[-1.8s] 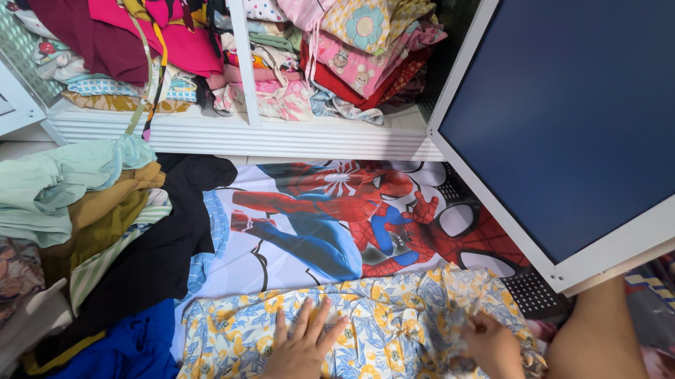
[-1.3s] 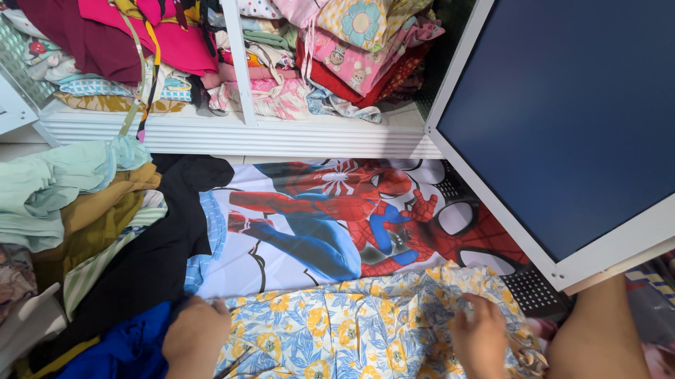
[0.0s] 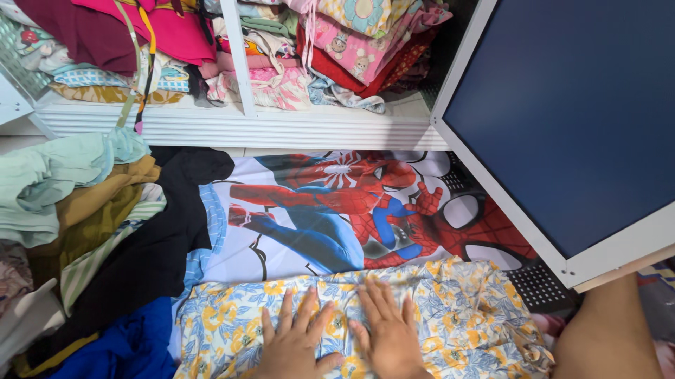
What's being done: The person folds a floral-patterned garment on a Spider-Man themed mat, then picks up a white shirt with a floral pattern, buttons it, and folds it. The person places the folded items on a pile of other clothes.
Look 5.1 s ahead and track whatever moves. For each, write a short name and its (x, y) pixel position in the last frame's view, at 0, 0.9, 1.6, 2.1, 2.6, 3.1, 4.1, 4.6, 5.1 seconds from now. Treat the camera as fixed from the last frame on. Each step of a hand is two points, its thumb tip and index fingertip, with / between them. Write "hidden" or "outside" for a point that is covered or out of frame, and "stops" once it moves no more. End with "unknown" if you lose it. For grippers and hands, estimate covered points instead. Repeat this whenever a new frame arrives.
yellow and blue floral garment: (353, 326) (348, 331) (275, 334) (311, 325) (314, 328) (323, 325) (312, 328) stops
left hand: (344, 358)/(329, 301) (339, 367)/(326, 309) (194, 298)/(239, 312) (269, 333)/(267, 316) (243, 338)/(233, 318) (268, 292)/(258, 289) (265, 355)/(277, 299) (254, 322)/(229, 336) (265, 306)/(261, 295)
right hand: (354, 324)/(362, 287) (438, 307)/(483, 309) (301, 317)/(307, 301) (386, 305)/(401, 279) (345, 331)/(360, 292) (345, 332)/(356, 290) (358, 319)/(374, 282) stops

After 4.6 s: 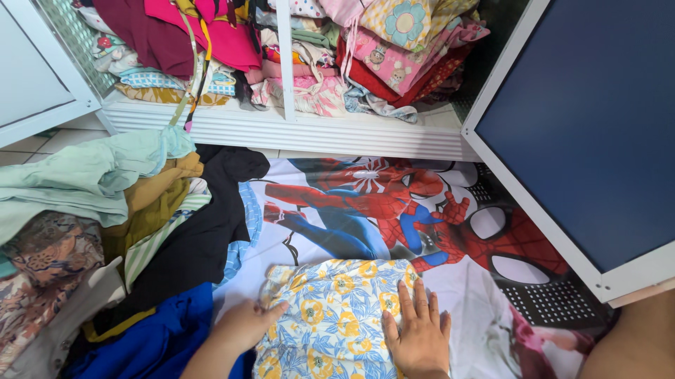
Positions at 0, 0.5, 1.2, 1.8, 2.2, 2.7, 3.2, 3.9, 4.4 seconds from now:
yellow and blue floral garment: (337, 321) (341, 320) (341, 317) (338, 317) (336, 309) (304, 309) (350, 319) (358, 318) (353, 317)
left hand: (283, 310)/(258, 321) (295, 295)/(291, 284) (299, 270)/(283, 262) (280, 259)/(271, 256) (345, 317)/(347, 327) (269, 287)/(307, 287) (269, 285)/(281, 299) (348, 340)/(336, 297) (311, 309)/(258, 304)

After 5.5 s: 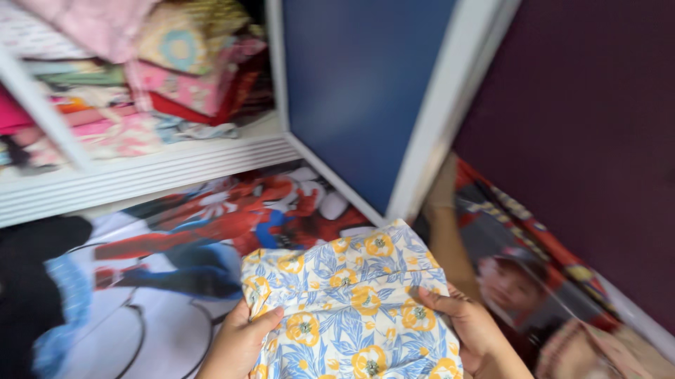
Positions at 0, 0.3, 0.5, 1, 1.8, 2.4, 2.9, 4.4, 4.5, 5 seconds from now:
yellow and blue floral garment: (353, 314) (357, 309) (346, 306) (384, 307) (460, 312) hidden hidden hidden hidden hidden
white shirt with pink floral pattern: (93, 269) (93, 269) (93, 269) (93, 269) (93, 269) (93, 269) (93, 269) (233, 259) (247, 257) (339, 279)
left hand: (281, 310)/(283, 288) (283, 300)/(289, 283) (274, 299)/(279, 276) (314, 295)/(308, 268) (295, 319)/(256, 261) (275, 303)/(250, 251) (260, 284)/(231, 251) (282, 275)/(282, 255) (311, 305)/(321, 293) (267, 274)/(251, 282)
right hand: (423, 292)/(408, 280) (433, 286)/(415, 277) (429, 288)/(416, 273) (466, 322)/(462, 310) (394, 289)/(421, 248) (290, 309)/(303, 269) (268, 292)/(279, 259) (273, 249)/(242, 276) (293, 263)/(279, 272) (413, 245)/(400, 242)

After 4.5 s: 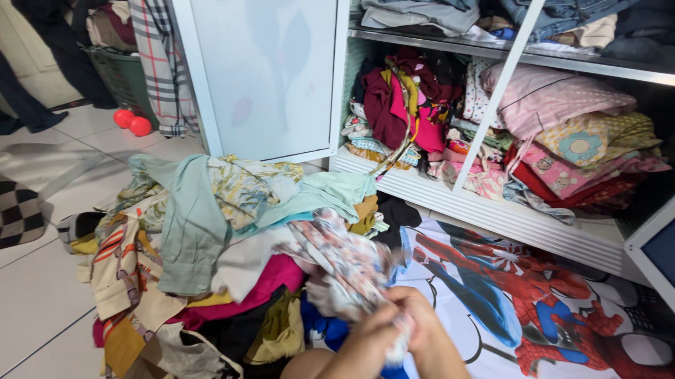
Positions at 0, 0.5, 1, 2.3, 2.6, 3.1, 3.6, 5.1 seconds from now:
white shirt with pink floral pattern: (348, 272) (420, 320) (397, 329) (414, 314) (413, 318) (455, 332) (449, 342) (411, 319)
left hand: (398, 329)/(407, 323) (364, 290)/(341, 294) outside (422, 347)/(438, 321) (425, 367)/(438, 342) (406, 354)/(412, 329) (381, 364)/(384, 332) (430, 349)/(415, 299)
right hand: (385, 289)/(371, 293) (499, 310)/(486, 304) (474, 373)/outside (437, 318)/(440, 330) (460, 344)/(459, 349) (544, 300)/(529, 285) (552, 305)/(538, 304) (440, 345)/(453, 301)

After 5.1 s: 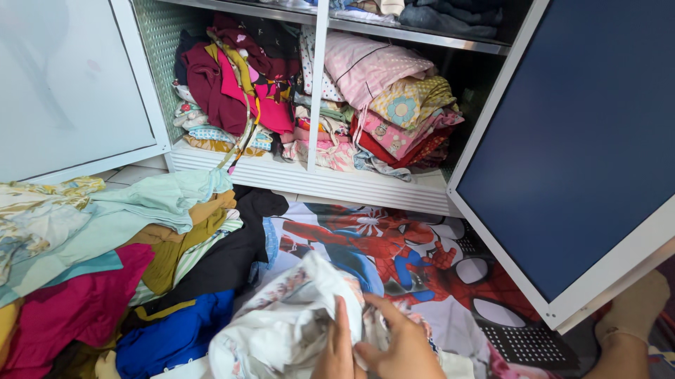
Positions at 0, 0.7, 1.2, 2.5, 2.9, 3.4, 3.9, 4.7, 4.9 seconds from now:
white shirt with pink floral pattern: (311, 328) (347, 334) (353, 335) (340, 349) (350, 349) (355, 346) (354, 349) (371, 341) (354, 344)
left hand: (356, 345)/(335, 298) (304, 305)/(305, 305) (268, 286)/(263, 284) (345, 328)/(353, 324) (349, 329)/(357, 325) (356, 332)/(357, 327) (324, 327)/(317, 319) (310, 310)/(313, 316) (312, 310)/(317, 315)
right hand: (362, 341)/(373, 292) (409, 322)/(429, 299) (444, 308)/(446, 301) (360, 333)/(367, 326) (371, 332)/(372, 321) (382, 326)/(384, 314) (430, 314)/(427, 300) (469, 297)/(472, 292) (417, 306)/(417, 291)

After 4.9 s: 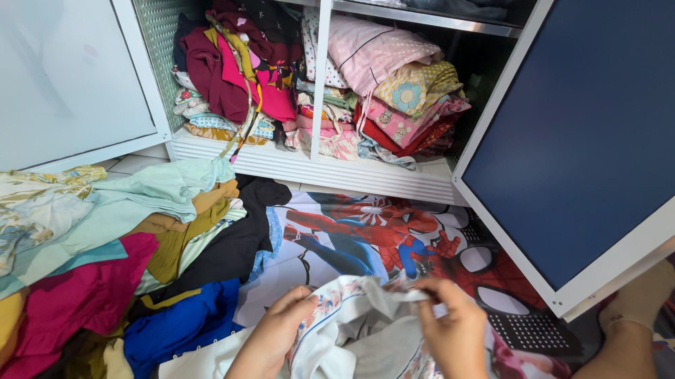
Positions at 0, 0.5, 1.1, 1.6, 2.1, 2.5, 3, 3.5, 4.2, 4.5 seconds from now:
white shirt with pink floral pattern: (359, 335) (339, 339) (341, 340) (348, 341) (357, 340) (362, 344) (356, 341) (348, 340) stops
left hand: (315, 300)/(320, 306) (325, 301)/(324, 315) (336, 313)/(335, 323) (353, 333)/(352, 339) (361, 343)/(354, 340) (352, 320)/(346, 322) (320, 321)/(325, 324) (322, 301)/(324, 302) (342, 311)/(344, 304) (346, 320)/(346, 310)
right hand: (422, 297)/(422, 281) (367, 322)/(361, 310) (372, 318)/(366, 303) (371, 328)/(367, 306) (376, 326)/(372, 310) (389, 309)/(391, 296) (429, 309)/(424, 298) (399, 312)/(391, 297) (363, 330)/(351, 320) (368, 324)/(364, 314)

